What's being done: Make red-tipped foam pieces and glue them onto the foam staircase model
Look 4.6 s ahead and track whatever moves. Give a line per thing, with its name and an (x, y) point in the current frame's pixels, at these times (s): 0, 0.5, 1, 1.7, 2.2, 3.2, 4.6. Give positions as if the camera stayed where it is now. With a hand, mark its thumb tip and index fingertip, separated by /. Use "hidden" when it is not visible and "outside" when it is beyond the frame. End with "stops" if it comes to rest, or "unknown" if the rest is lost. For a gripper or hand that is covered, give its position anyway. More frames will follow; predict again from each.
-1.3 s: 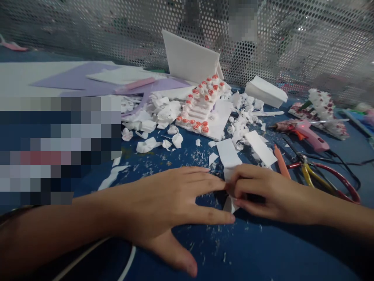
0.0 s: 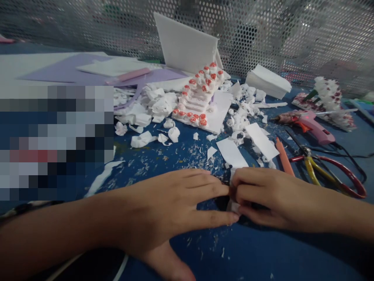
white foam strip: (234, 175) (235, 178) (237, 177) (248, 184) (265, 77) (224, 172) (219, 161)
left hand: outside/(232, 219) outside/(234, 228) outside/(234, 225) (249, 209)/(241, 200) (230, 108)/(235, 106) (234, 229)/(223, 208) (224, 192)/(225, 190)
right hand: (241, 209)/(242, 211) (247, 209)/(250, 216) (248, 221)/(246, 220) (263, 185)/(260, 188) (317, 50)/(312, 68) (239, 212)/(232, 209) (229, 192)/(232, 193)

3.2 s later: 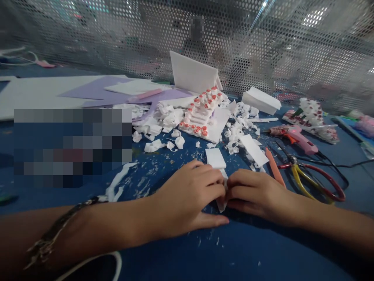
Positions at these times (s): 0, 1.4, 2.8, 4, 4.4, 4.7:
white foam strip: (220, 173) (216, 165) (216, 163) (217, 163) (222, 163) (232, 138)
left hand: (227, 221)/(218, 204) (220, 189)/(221, 188) (220, 195)/(217, 195) (220, 197)/(216, 188) (220, 161)/(217, 164) (233, 122)/(230, 126)
right hand: (231, 205)/(226, 205) (224, 190)/(227, 192) (228, 189)/(227, 193) (226, 189)/(223, 191) (226, 163)/(225, 156) (237, 130)/(230, 124)

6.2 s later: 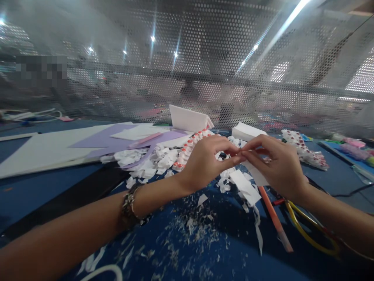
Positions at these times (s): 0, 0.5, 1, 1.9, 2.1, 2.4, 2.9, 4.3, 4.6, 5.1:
white foam strip: (254, 169) (250, 166) (250, 169) (259, 171) (259, 174) (260, 168) (259, 165) (262, 173) (257, 175) (255, 171)
left hand: (245, 157)/(241, 158) (244, 152)/(247, 152) (249, 151)/(248, 153) (257, 156)/(256, 156) (254, 149)/(254, 152) (255, 151)/(254, 155) (249, 151)/(250, 156) (250, 155)/(252, 151) (255, 157)/(249, 153) (254, 157)/(254, 157)
right hand: (244, 151)/(245, 153) (247, 149)/(248, 147) (252, 148)/(251, 150) (252, 155)/(254, 147) (254, 161)/(250, 149) (255, 159)/(245, 156) (256, 155)/(244, 153) (255, 148)/(253, 151) (254, 151)/(253, 153) (251, 156)/(256, 149)

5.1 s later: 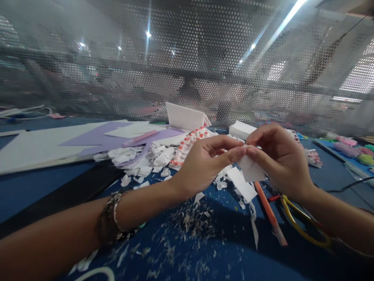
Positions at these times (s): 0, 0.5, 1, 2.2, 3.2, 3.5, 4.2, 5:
white foam strip: (251, 166) (260, 166) (257, 163) (252, 166) (245, 156) (245, 153) (251, 161) (249, 164)
left hand: (250, 153)/(250, 153) (246, 147)/(244, 153) (244, 151)/(247, 150) (243, 151)/(249, 147) (243, 150)/(246, 152) (244, 156)/(246, 151) (244, 151)/(247, 147) (241, 146)/(241, 148)
right hand: (247, 151)/(251, 145) (250, 155)/(244, 150) (248, 151)/(246, 152) (247, 149)/(249, 149) (248, 152)/(245, 152) (244, 150)/(248, 152) (246, 147)/(248, 150) (244, 155)/(242, 150)

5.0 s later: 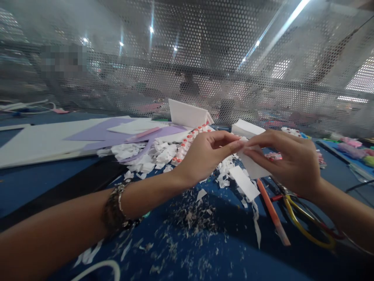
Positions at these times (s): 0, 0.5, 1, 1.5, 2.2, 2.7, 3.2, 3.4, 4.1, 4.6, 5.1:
white foam strip: (254, 162) (255, 156) (255, 161) (256, 158) (251, 159) (249, 152) (250, 152) (250, 150) (252, 150) (255, 154) (251, 156)
left hand: (246, 144)/(246, 146) (249, 148)/(251, 151) (248, 155)/(253, 149) (246, 147)/(253, 137) (250, 146)/(250, 146) (246, 141)/(247, 144) (247, 146)/(250, 149) (249, 151)/(252, 147) (247, 147)/(255, 140) (251, 149)/(259, 146) (254, 154)/(261, 150)
right hand: (249, 153)/(247, 148) (253, 150)/(250, 150) (250, 149)/(254, 152) (249, 148)/(252, 147) (247, 153)/(254, 144) (252, 152)/(247, 147) (252, 150)/(251, 149) (252, 148)/(251, 149) (257, 147)/(252, 147) (257, 145)/(257, 143) (253, 150)/(255, 145)

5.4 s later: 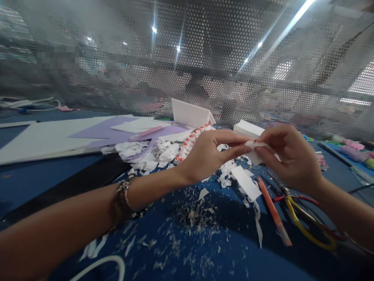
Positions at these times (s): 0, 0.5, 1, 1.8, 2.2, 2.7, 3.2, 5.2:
white foam strip: (254, 151) (254, 149) (253, 147) (258, 149) (255, 149) (256, 156) (257, 149) (204, 196)
left hand: (255, 151)/(261, 145) (253, 149)/(254, 145) (254, 149)/(255, 145) (258, 154)/(270, 144) (254, 148)/(263, 134) (253, 153)/(259, 155) (257, 154)/(263, 147) (197, 202)/(203, 201)
right hand: (258, 151)/(258, 142) (258, 155)/(256, 148) (260, 153)/(259, 151) (258, 151)/(269, 154) (260, 153)/(263, 155) (255, 162)/(262, 161) (258, 154)/(265, 153) (291, 167)/(300, 172)

